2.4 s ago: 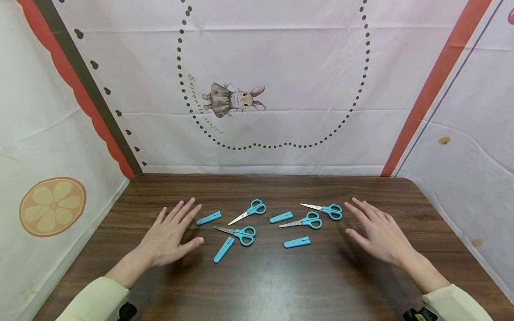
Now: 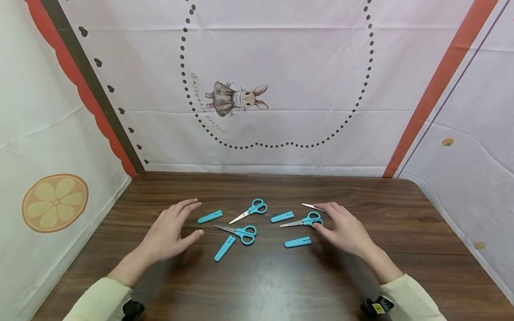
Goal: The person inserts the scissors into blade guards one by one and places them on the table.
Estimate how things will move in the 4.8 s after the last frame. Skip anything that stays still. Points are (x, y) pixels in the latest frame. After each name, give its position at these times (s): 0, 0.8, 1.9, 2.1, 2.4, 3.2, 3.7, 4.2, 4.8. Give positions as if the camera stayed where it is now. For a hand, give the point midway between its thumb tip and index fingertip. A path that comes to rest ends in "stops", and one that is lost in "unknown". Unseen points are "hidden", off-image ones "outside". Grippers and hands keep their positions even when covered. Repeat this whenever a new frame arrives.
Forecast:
left hand: (198, 218) (205, 223) (216, 237) (217, 240) (218, 243) (218, 248) (217, 252) (218, 255) (220, 256)
right hand: (312, 217) (298, 218) (278, 227) (273, 227) (269, 227) (256, 229) (248, 230) (244, 231) (241, 231)

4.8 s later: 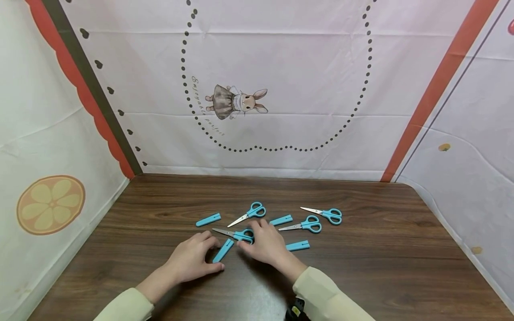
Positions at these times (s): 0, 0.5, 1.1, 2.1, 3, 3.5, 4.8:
blue-handled scissors: (237, 235) (237, 235) (237, 235) (240, 235) (242, 234) (244, 234) (251, 232)
left hand: (218, 259) (218, 260) (218, 259) (216, 257) (212, 255) (211, 254) (208, 251)
right hand: (240, 234) (238, 235) (239, 235) (242, 235) (247, 233) (247, 232) (253, 231)

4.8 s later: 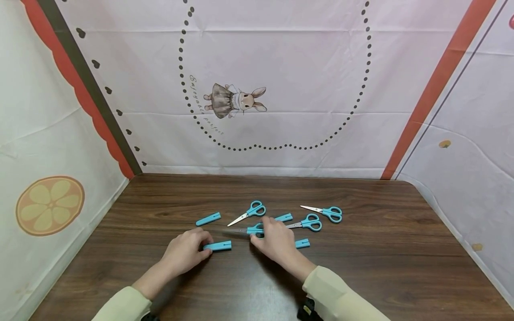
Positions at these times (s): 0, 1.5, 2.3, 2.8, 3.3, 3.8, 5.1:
blue-handled scissors: (251, 231) (272, 229) (281, 227) (284, 228) stops
blue blade guard: (218, 246) (222, 239) (224, 236) (225, 234) (230, 232) (234, 231) (244, 233)
left hand: (208, 250) (211, 244) (214, 240) (214, 239) (220, 237) (224, 236) (234, 236)
right hand: (253, 230) (275, 228) (284, 225) (288, 226) (292, 228) (293, 229) (289, 230)

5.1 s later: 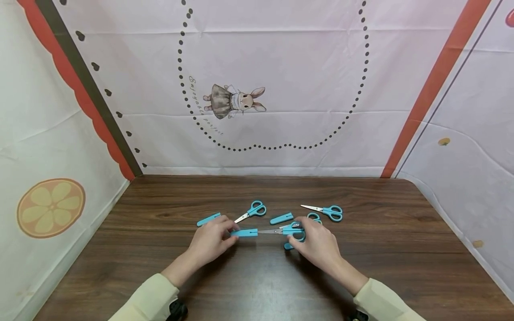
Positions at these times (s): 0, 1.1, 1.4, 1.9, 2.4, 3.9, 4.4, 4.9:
blue blade guard: (245, 233) (252, 231) (254, 232) (256, 231) stops
left hand: (235, 236) (242, 234) stops

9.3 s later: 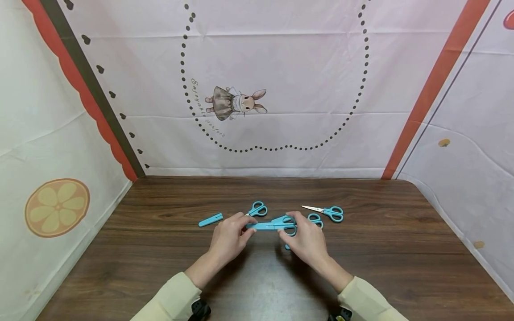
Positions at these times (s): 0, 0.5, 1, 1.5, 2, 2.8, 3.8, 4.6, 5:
blue-handled scissors: (277, 226) (277, 226) (277, 226) (274, 230) (268, 234) (255, 237) (243, 236) (239, 235) (238, 235)
blue blade guard: (261, 226) (261, 227) (261, 227) (257, 232) (250, 236) (238, 239) (225, 237) (222, 237) (221, 238)
left hand: (253, 228) (253, 229) (253, 230) (248, 235) (241, 239) (229, 242) (216, 242) (212, 242) (210, 243)
right hand: (280, 223) (280, 223) (280, 224) (277, 228) (270, 234) (259, 237) (246, 236) (243, 233) (242, 235)

